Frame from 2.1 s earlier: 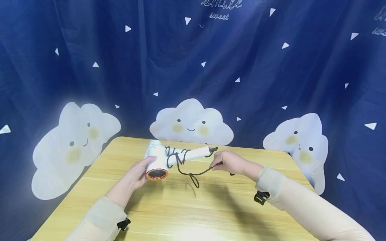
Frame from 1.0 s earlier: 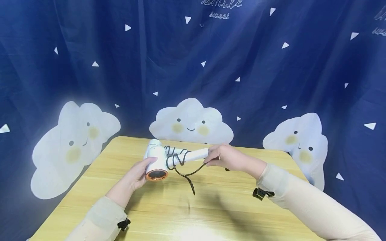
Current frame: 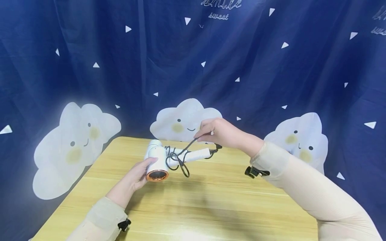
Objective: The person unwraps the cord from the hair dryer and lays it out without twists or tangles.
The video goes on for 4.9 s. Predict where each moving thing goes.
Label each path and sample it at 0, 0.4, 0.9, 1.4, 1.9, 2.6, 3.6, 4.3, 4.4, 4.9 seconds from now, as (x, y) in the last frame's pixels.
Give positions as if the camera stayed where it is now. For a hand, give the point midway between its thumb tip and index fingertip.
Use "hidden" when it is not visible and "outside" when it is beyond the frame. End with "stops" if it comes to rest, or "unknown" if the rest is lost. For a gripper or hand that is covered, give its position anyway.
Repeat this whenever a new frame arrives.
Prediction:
black power cord: (180, 159) (179, 151) (180, 143) (180, 134) (185, 136) (193, 150) (200, 169) (203, 174) stops
left hand: (155, 161) (155, 161) (156, 162) (155, 162) (155, 162) (153, 162) (150, 162) (148, 162) stops
right hand: (195, 141) (192, 129) (189, 115) (191, 116) (197, 126) (208, 141) (226, 158) (240, 163) (241, 163) (246, 165)

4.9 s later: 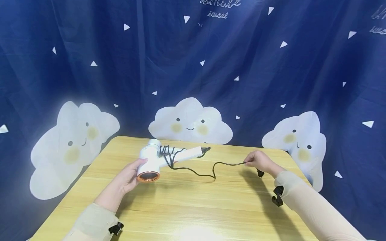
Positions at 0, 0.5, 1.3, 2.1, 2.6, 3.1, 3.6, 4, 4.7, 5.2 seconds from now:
black power cord: (204, 175) (205, 177) (208, 180) (208, 180) (209, 180) stops
right hand: (245, 165) (251, 168) (257, 178) (259, 179) (257, 178) (256, 177) (256, 173) (251, 173) (236, 174) (225, 173)

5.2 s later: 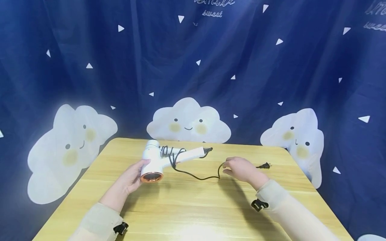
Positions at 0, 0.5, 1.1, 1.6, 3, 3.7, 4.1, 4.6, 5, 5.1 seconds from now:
black power cord: (210, 177) (210, 177) (210, 177) (202, 179) (199, 163) (202, 144) (202, 140) (203, 145) (208, 152) (210, 156)
right hand: (223, 172) (210, 171) (201, 173) (198, 179) (202, 164) (202, 145) (201, 142) (203, 147) (205, 157) (206, 161)

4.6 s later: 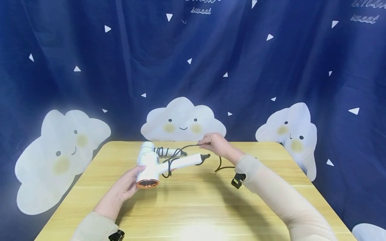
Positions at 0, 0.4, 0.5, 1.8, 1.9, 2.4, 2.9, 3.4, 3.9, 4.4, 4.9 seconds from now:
black power cord: (197, 145) (202, 152) (204, 155) (202, 172) (202, 170) (200, 158) (201, 145) (198, 129) (196, 117) (198, 118) (199, 133)
right hand: (197, 147) (201, 157) (202, 160) (205, 172) (205, 170) (202, 158) (203, 144) (200, 129) (199, 116) (204, 117) (207, 132)

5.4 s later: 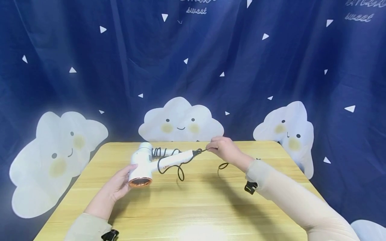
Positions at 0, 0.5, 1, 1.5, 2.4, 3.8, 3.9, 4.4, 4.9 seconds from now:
black power cord: (191, 160) (200, 166) (203, 173) (206, 177) (206, 173) (207, 172) stops
right hand: (206, 150) (216, 162) (228, 171) (232, 177) (231, 175) (230, 170) (229, 170) (225, 168) (216, 165)

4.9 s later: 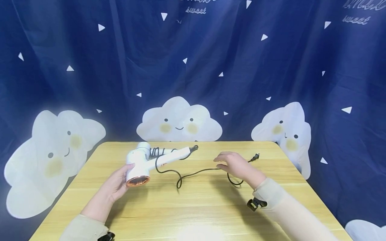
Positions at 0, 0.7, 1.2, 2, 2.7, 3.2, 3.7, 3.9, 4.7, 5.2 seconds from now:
black power cord: (204, 170) (204, 170) (204, 170) (204, 167) (203, 166) (208, 163) (193, 157) (195, 156) (202, 149) (202, 163)
right hand: (215, 165) (194, 166) (183, 171) (174, 177) (176, 175) (179, 168) (183, 154) (185, 150) (191, 139) (192, 152)

